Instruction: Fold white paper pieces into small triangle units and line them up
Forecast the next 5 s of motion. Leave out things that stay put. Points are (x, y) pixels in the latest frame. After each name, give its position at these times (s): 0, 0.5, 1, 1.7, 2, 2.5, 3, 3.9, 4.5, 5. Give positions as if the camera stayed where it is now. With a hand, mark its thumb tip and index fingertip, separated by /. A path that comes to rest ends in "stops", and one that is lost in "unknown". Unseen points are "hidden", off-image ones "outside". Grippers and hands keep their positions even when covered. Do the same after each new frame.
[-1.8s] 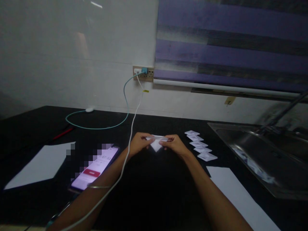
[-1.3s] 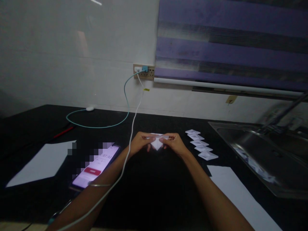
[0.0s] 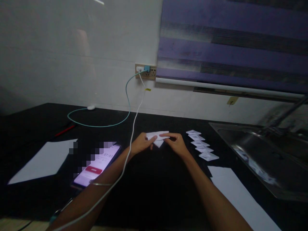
white folded paper piece: (158, 138) (159, 141) (160, 139) (160, 133) (159, 132) (158, 133) (157, 133) (155, 132) stops
left hand: (159, 136)/(152, 148) (159, 139)/(156, 146) (158, 136)/(149, 150) (157, 133)/(156, 133) (156, 132)/(156, 135) (157, 132)/(157, 135) (156, 131)/(156, 134) (159, 135)/(155, 133) (153, 129)/(151, 143) (152, 126)/(149, 137)
right hand: (164, 139)/(160, 135) (159, 139)/(160, 140) (164, 136)/(163, 139) (164, 134)/(163, 131) (163, 135)/(162, 132) (163, 134)/(162, 134) (163, 133)/(161, 135) (160, 134)/(160, 133) stops

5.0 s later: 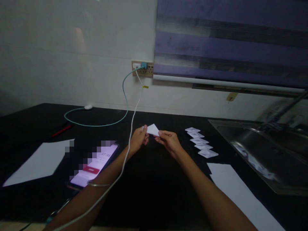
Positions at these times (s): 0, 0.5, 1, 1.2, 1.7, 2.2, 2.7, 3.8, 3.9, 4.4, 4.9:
white folded paper piece: (153, 130) (150, 128) (152, 131) (152, 133) (152, 132) (152, 133) (152, 133) (153, 139) (154, 140) (153, 142) (151, 138)
left hand: (150, 124)/(147, 135) (153, 127)/(150, 130) (154, 130)/(151, 130) (153, 133)/(152, 129) (152, 133)/(152, 133) (149, 137)/(152, 130) (148, 130)/(154, 133) (157, 143)/(157, 143) (157, 144)/(157, 144) (159, 144)/(158, 146) (158, 138)/(158, 142)
right hand: (158, 132)/(157, 132) (158, 131)/(155, 131) (159, 136)/(156, 135) (157, 138)/(155, 139) (157, 141)/(156, 139) (158, 139)/(157, 138) (158, 137)/(158, 139) (160, 144)/(158, 144) (160, 145)/(159, 145) (159, 145)/(158, 144) (158, 139)/(159, 138)

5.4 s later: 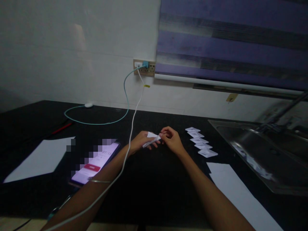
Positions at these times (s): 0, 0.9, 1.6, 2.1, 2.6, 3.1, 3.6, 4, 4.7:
white folded paper piece: (152, 139) (151, 138) (150, 127) (156, 133) (157, 135) (155, 137) (156, 142) stops
left hand: (159, 138)/(160, 140) (155, 130)/(154, 134) (155, 128)/(153, 128) (156, 132)/(156, 138) (158, 134)/(157, 138) (157, 133)/(157, 137) (159, 136)/(160, 141) stops
right hand: (159, 134)/(161, 134) (158, 138)/(157, 141) (154, 136)/(151, 136) (157, 133)/(157, 135) (159, 131)/(160, 136) (158, 132)/(158, 132) (157, 136)/(156, 137) (157, 136)/(157, 136) (158, 138)/(158, 139)

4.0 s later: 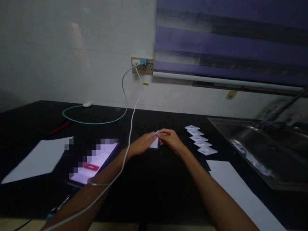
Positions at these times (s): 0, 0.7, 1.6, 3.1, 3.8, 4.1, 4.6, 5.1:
left hand: (158, 135)/(160, 139) (158, 137)/(160, 141) (157, 134)/(158, 140) (156, 132)/(153, 139) stops

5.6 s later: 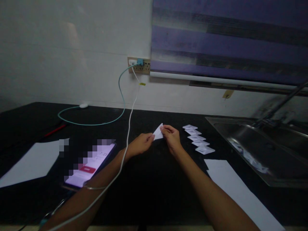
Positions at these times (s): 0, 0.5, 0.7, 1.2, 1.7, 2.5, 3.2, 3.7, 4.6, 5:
white folded paper piece: (158, 133) (159, 130) (158, 130) (156, 138) (155, 136) (154, 133) (153, 132) (152, 136) (152, 133) (153, 133)
left hand: (156, 136)/(152, 144) (155, 130)/(150, 139) (154, 130)/(149, 136) (157, 134)/(154, 142) (157, 131)/(156, 140) (156, 138)/(151, 137) (155, 134)/(154, 131) (153, 134)/(155, 133) (152, 135)/(153, 137) (154, 128)/(156, 138)
right hand: (160, 127)/(161, 127) (162, 126)/(165, 126) (161, 126)/(164, 127) (155, 131)/(156, 129) (154, 130)/(157, 126) (156, 137)/(155, 129) (154, 134)/(152, 135) (153, 135)/(153, 133) (158, 134)/(153, 130) (158, 134)/(151, 128)

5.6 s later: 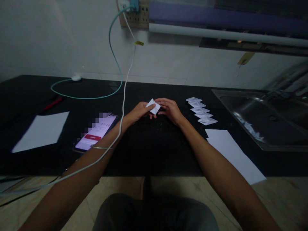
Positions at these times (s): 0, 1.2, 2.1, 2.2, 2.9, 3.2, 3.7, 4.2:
left hand: (158, 105)/(157, 114) (156, 103)/(154, 111) (159, 109)/(150, 119) (161, 111)/(152, 119) (158, 106)/(151, 116) (158, 102)/(153, 112) (157, 103)/(155, 104) (156, 103)/(153, 104)
right hand: (159, 103)/(154, 102) (155, 104)/(155, 104) (156, 104)/(156, 105) (156, 105)/(156, 105) (157, 104)/(157, 95) (157, 107)/(156, 98) (159, 104)/(158, 102) (161, 100)/(160, 102)

